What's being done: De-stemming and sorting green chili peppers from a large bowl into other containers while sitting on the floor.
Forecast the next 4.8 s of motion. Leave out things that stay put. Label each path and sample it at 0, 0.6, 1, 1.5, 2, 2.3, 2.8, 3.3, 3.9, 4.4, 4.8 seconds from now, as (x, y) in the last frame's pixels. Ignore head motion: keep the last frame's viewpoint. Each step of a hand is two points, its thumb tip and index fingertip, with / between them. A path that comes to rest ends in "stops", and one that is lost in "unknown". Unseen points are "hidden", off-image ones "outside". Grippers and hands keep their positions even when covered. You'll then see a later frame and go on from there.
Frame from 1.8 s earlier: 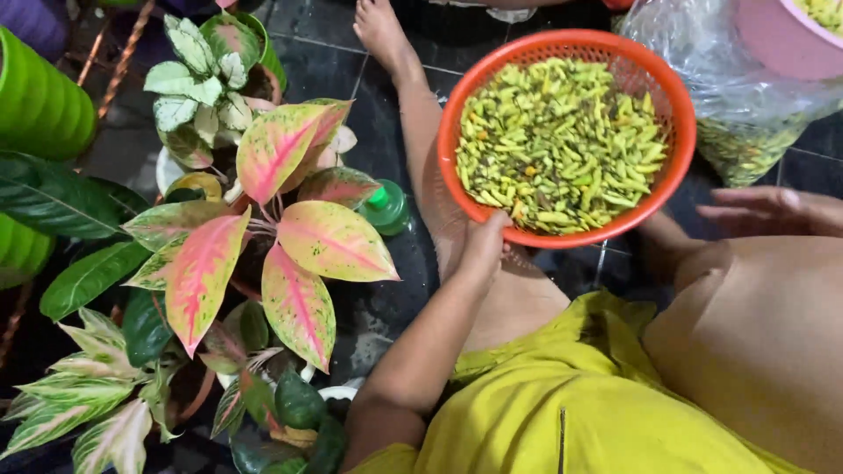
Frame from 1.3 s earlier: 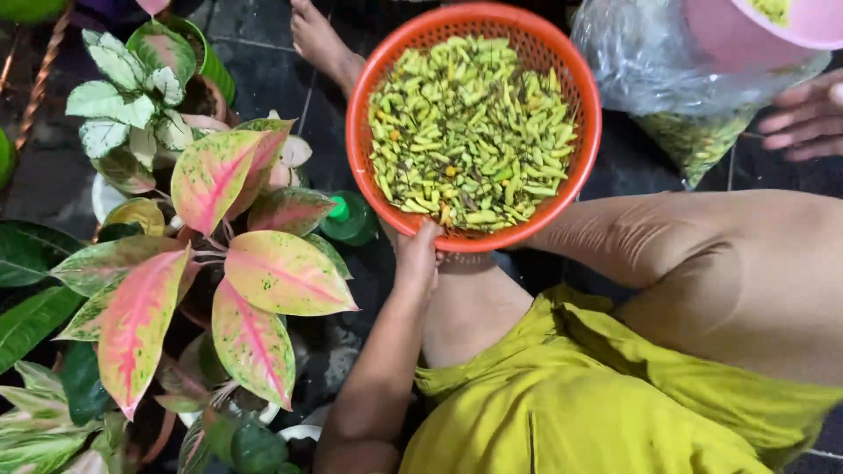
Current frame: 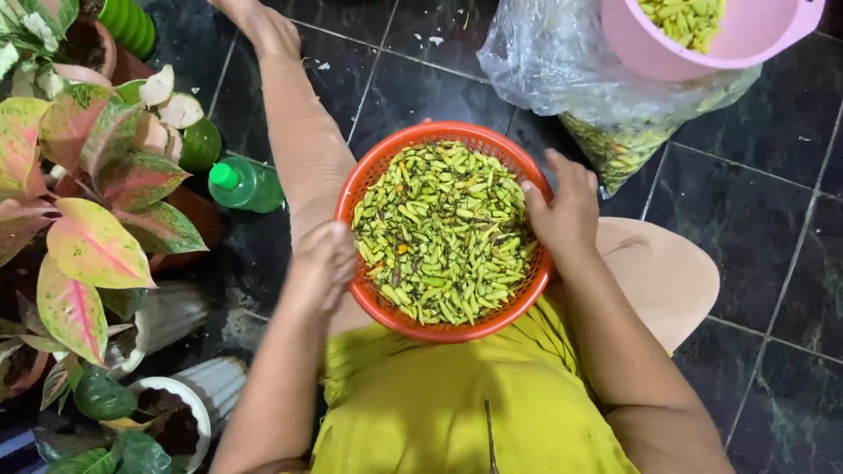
small green chili: hidden (459, 230) (466, 262) (505, 256) (556, 248) (597, 241) (453, 242) (511, 265) hidden hidden hidden
left hand: (338, 227)/(345, 243) (435, 228)/(438, 223) (455, 251)/(460, 253) (416, 165)/(414, 158) (446, 171)/(451, 166) (441, 183)/(441, 176) (449, 239)/(449, 230) (397, 220)/(396, 236) (398, 232)/(402, 232) (431, 231)/(435, 235) (428, 240)/(428, 246)
right hand: (523, 190)/(542, 161) (471, 238)/(467, 226) (473, 266)/(472, 256) unknown

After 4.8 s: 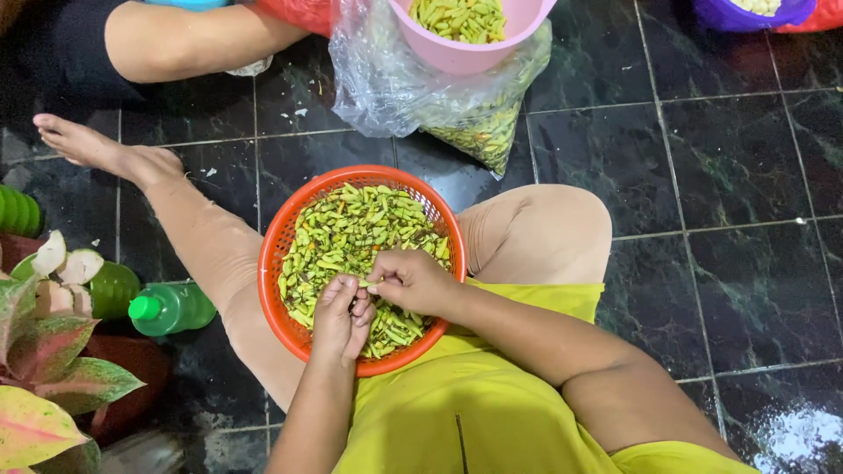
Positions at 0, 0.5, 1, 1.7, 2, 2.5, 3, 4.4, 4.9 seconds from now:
small orange chili: hidden hidden hidden (371, 289) (366, 287) (385, 267) hidden (399, 258) (398, 273)
left hand: (352, 278)/(355, 283) (340, 281)/(345, 283) (341, 282)/(347, 276) (360, 280)/(360, 283) (349, 285)/(347, 279) (375, 259)/(376, 258) (372, 278)/(377, 277) (378, 269)/(384, 259) (389, 273)/(397, 272)
right hand: (375, 287)/(374, 281) (389, 238)/(385, 239) (389, 256)/(389, 252) (413, 222)/(399, 203) (703, 79)/(703, 57) (395, 266)/(391, 277) (394, 278)/(400, 291) (401, 248)/(411, 273) (407, 271)/(419, 287)

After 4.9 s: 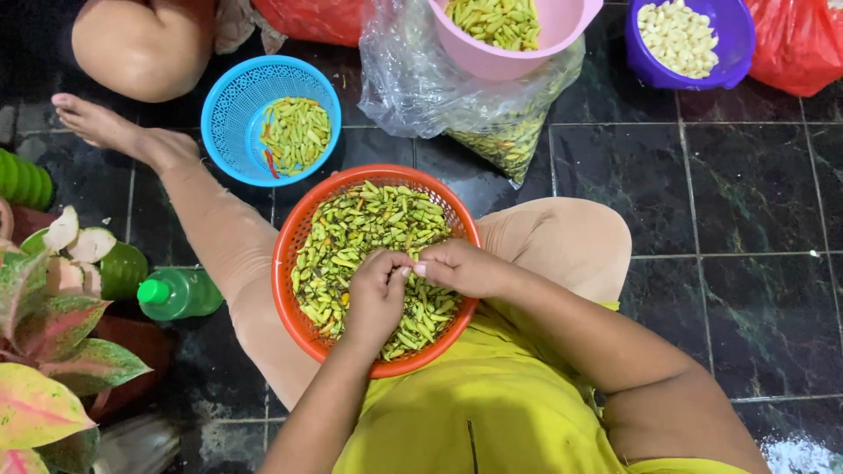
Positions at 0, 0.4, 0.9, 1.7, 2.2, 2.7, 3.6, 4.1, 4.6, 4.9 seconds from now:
red plastic bag of peelings: hidden hidden (757, 16) (596, 165) (568, 155) outside (171, 414) (163, 411) (154, 423) (154, 423)
small orange chili: (412, 269) (447, 281) hidden hidden hidden hidden hidden hidden hidden hidden
left hand: (403, 268)/(412, 268) (421, 297)/(424, 291) (334, 281)/(343, 295) (367, 257)/(370, 246) (505, 182)/(536, 179) (45, 460)/(60, 427) (187, 394)/(151, 395) (188, 385)/(180, 391) (351, 234)/(331, 221) (342, 231)/(338, 226)
right hand: (421, 267)/(432, 284) (446, 261)/(463, 282) (483, 18)/outside (663, 159)/(659, 140) (638, 120)/(631, 87) (60, 392)/outside (189, 318)/(168, 268) (414, 197)/(399, 187) (424, 260)/(415, 254) (427, 256)/(415, 246)

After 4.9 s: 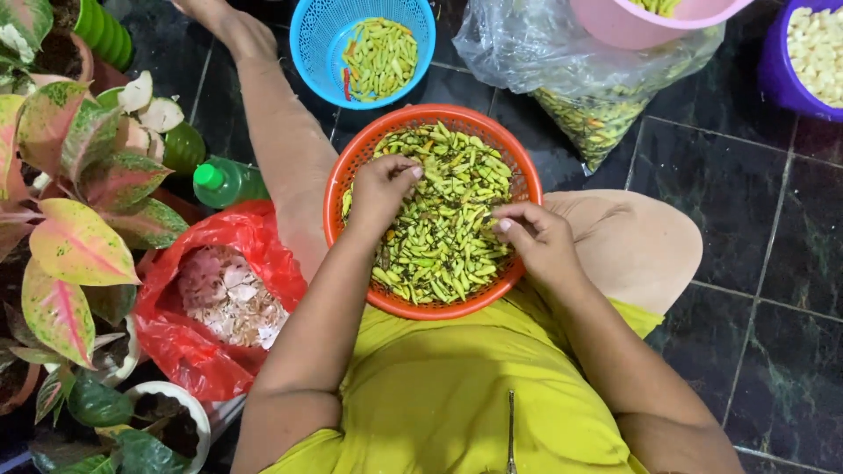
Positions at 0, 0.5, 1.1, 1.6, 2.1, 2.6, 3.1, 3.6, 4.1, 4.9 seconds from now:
handful of green chilies: hidden (455, 228) (471, 238) (464, 231) (461, 232) (465, 231) (484, 235) (473, 231) (462, 228) (490, 251)
left hand: (421, 177)/(418, 171) (442, 220)/(446, 216) (441, 221)/(447, 217) (435, 214)/(432, 211) (445, 225)/(441, 218) (446, 231)/(451, 227) (418, 208)/(428, 210) (434, 213)/(442, 213) (447, 226)/(449, 218) (339, 263)/(345, 256)
right hand: (502, 226)/(493, 213) (463, 235)/(457, 216) (484, 222)/(469, 214) (466, 242)/(459, 220) (464, 236)/(464, 239) (467, 241)/(467, 239) (487, 225)/(467, 218) (437, 241)/(435, 232) (457, 239)/(463, 233) (491, 239)/(472, 239)

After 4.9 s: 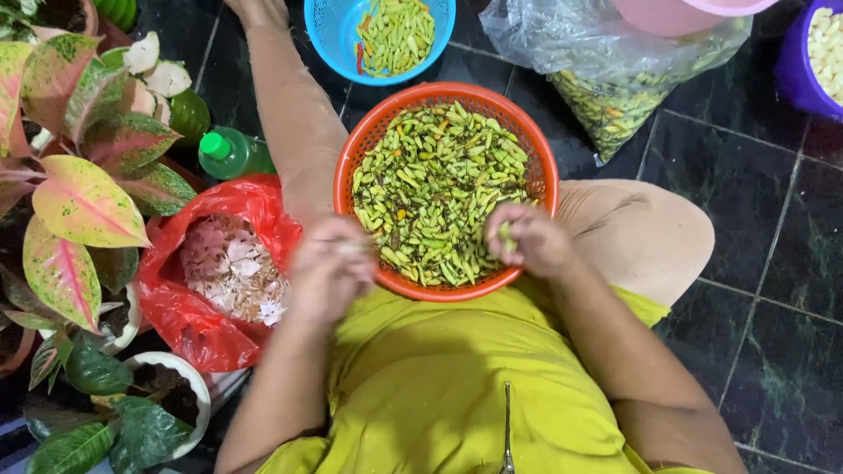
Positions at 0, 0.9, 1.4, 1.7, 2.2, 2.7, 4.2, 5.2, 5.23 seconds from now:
handful of green chilies: (506, 237) (482, 226) (467, 219) (475, 221) (471, 256) (489, 229) (496, 223) (487, 228) (488, 227)
left hand: (355, 243)/(361, 237) (255, 258)/(244, 259) (449, 220)/(455, 206) (449, 218)/(459, 212) (451, 241)/(452, 243) (460, 237)/(460, 229) (466, 238)/(458, 231) (451, 228)/(441, 223) (452, 231)/(442, 225)
right hand: (507, 225)/(488, 225) (497, 167)/(505, 159) (466, 233)/(466, 218) (464, 235)/(464, 227) (468, 267)/(469, 261) (469, 246)/(473, 230) (489, 208)/(486, 206) (467, 230)/(466, 224) (468, 228)/(466, 223)

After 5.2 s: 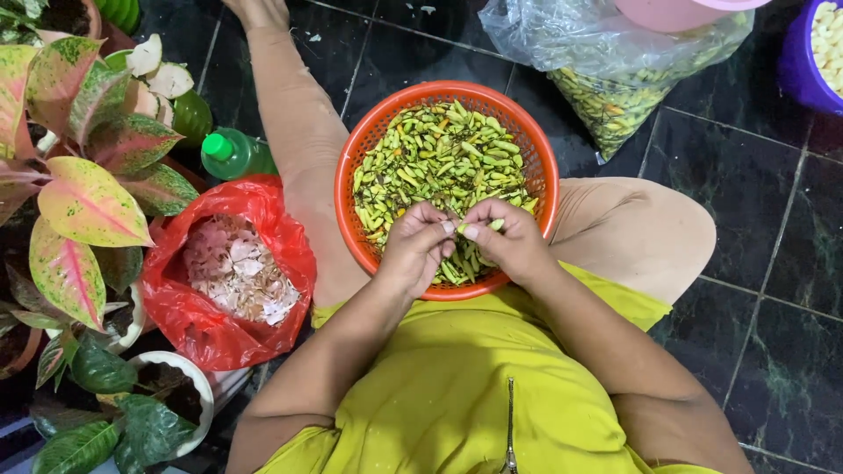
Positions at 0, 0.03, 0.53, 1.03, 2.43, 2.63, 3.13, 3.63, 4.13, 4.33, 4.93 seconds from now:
handful of green chilies: (487, 226) (489, 225) (664, 102) hidden hidden hidden hidden hidden hidden hidden hidden
handful of green chilies: hidden hidden hidden hidden (468, 160) (475, 174) (481, 172) (482, 173) (488, 170) (488, 175) (480, 187)
left hand: (452, 227)/(441, 221) (453, 229)/(442, 223) (238, 267)/(243, 255) (275, 273)/(272, 274) (452, 156)/(452, 149) (459, 175)/(461, 168) (465, 177)/(462, 170) (468, 183)/(471, 178) (465, 182)/(466, 178) (465, 184)/(466, 178) (454, 181)/(457, 174)
right hand: (468, 228)/(467, 223) (469, 226)/(467, 221) (701, 80)/(696, 77) outside (508, 185)/(508, 156) (479, 190)/(483, 157) (477, 185)/(478, 164) (488, 167)/(482, 166) (478, 183)/(482, 175) (482, 179)/(488, 173) (500, 182)/(487, 173)

